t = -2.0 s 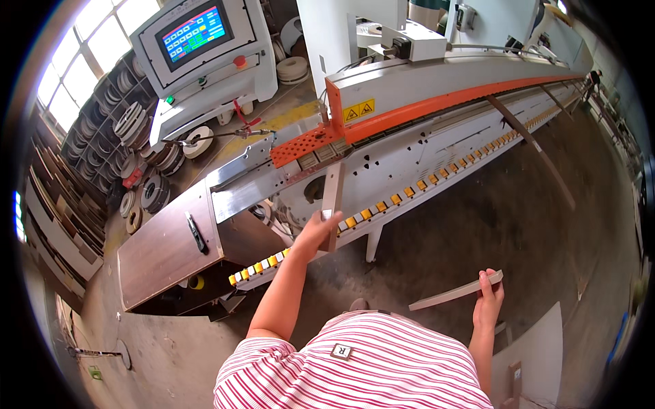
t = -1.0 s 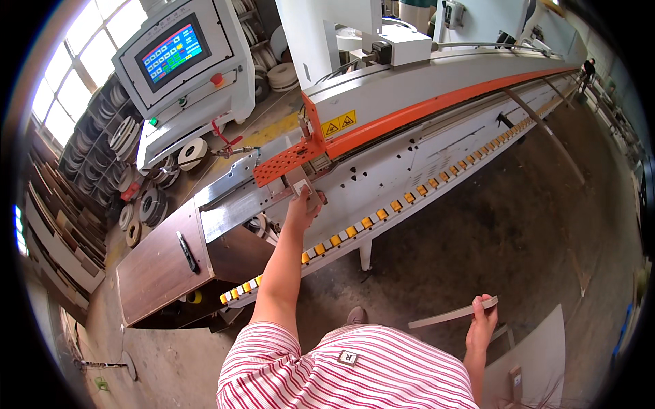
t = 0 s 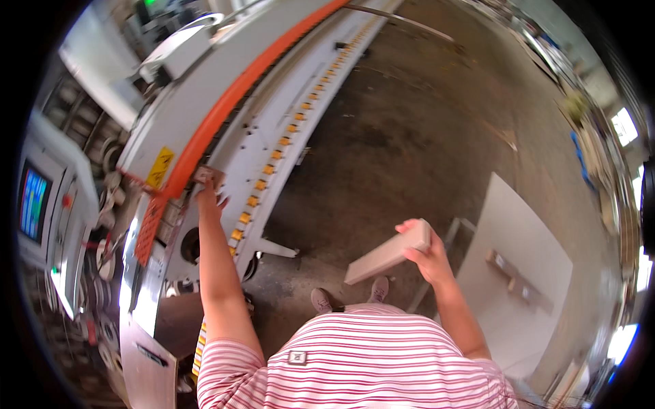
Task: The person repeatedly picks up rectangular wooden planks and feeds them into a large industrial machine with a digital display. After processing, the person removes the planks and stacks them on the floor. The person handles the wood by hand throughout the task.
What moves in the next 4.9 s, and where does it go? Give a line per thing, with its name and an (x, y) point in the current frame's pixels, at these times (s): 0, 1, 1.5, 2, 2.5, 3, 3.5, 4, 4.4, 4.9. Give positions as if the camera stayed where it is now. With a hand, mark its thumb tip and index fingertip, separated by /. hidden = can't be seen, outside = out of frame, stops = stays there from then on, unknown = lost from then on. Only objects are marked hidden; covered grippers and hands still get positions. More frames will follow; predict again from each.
short wooden plank: (208, 177) outside stops
short wooden plank: (387, 254) (182, 263) (174, 250) (182, 227) (209, 195) (309, 7) stops
short wooden plank: hidden hidden hidden hidden hidden (529, 269) (526, 275) (512, 282) (504, 236) (333, 265)
short wooden plank: hidden hidden hidden hidden hidden hidden hidden hidden (497, 235) (413, 237)
medium-length wooden plank: hidden hidden hidden hidden hidden hidden hidden hidden (499, 249) (407, 264)
left hand: (212, 182)/(212, 185) (191, 245)/(200, 239) (179, 236)/(192, 231) (184, 219)/(200, 214) (212, 184)/(212, 188) (294, 239)/(297, 240) (333, 275)/(328, 275) (388, 269)/(383, 268) (461, 269)/(461, 237) (312, 252)/(332, 243)

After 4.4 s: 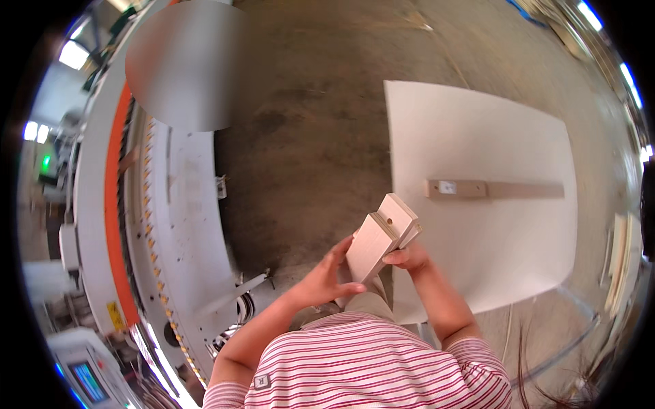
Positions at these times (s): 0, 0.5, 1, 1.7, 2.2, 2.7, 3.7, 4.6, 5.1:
short wooden plank: (366, 251) (185, 349) (158, 356) (154, 346) (151, 311) (77, 185) stops
short wooden plank: (394, 220) (146, 404) (168, 385) (156, 364) (152, 349) (113, 392) (141, 381) (141, 352) (129, 319)
medium-length wooden plank: (402, 240) (280, 296) (282, 285) (280, 273) (292, 263) (225, 295) (270, 275) (271, 265) (270, 275)
left hand: (355, 283)/(343, 241) (198, 324)/(212, 308) (166, 341)/(168, 334) (162, 335)/(165, 326) (151, 304)/(155, 297) (221, 309)/(209, 284) (171, 342)/(171, 335) (157, 327)/(162, 320) (142, 300)/(148, 298)
right hand: (383, 258)/(368, 224) (246, 296)/(239, 271) (227, 302)/(226, 277) (226, 285)/(226, 259) (231, 283)/(228, 251) (193, 308)/(203, 277) (217, 278)/(224, 266) (216, 267)/(224, 257) (227, 301)/(220, 276)

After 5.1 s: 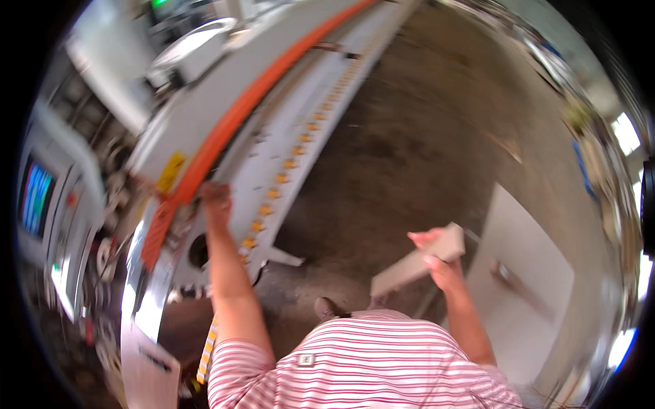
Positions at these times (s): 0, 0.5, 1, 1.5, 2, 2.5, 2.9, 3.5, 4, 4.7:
short wooden plank: (213, 192) (219, 156) stops
medium-length wooden plank: (418, 262) (364, 244) (206, 286) (191, 261) (196, 243) (238, 202) (371, 109) stops
stacked long and short wooden planks: (520, 289) (520, 289) (520, 289) (520, 289) (520, 289) (520, 289) (520, 289) (527, 282) (438, 251) (369, 255)
left hand: (206, 188)/(215, 192) (370, 273)/(363, 251) (213, 254)/(223, 250) (191, 233)/(200, 231) (192, 223)/(206, 220) (204, 185)/(212, 184) (245, 195)/(235, 191) (299, 294)/(296, 291) (412, 281)/(412, 274) (372, 239)/(330, 223)
right hand: (429, 259)/(430, 236) (368, 235)/(374, 219) (385, 257)/(383, 259) (390, 256)/(388, 257) (388, 247)/(386, 248) (415, 271)/(412, 274) (456, 292)/(464, 286) (482, 275)/(484, 267) (418, 258)/(426, 236) (409, 291)/(402, 298)

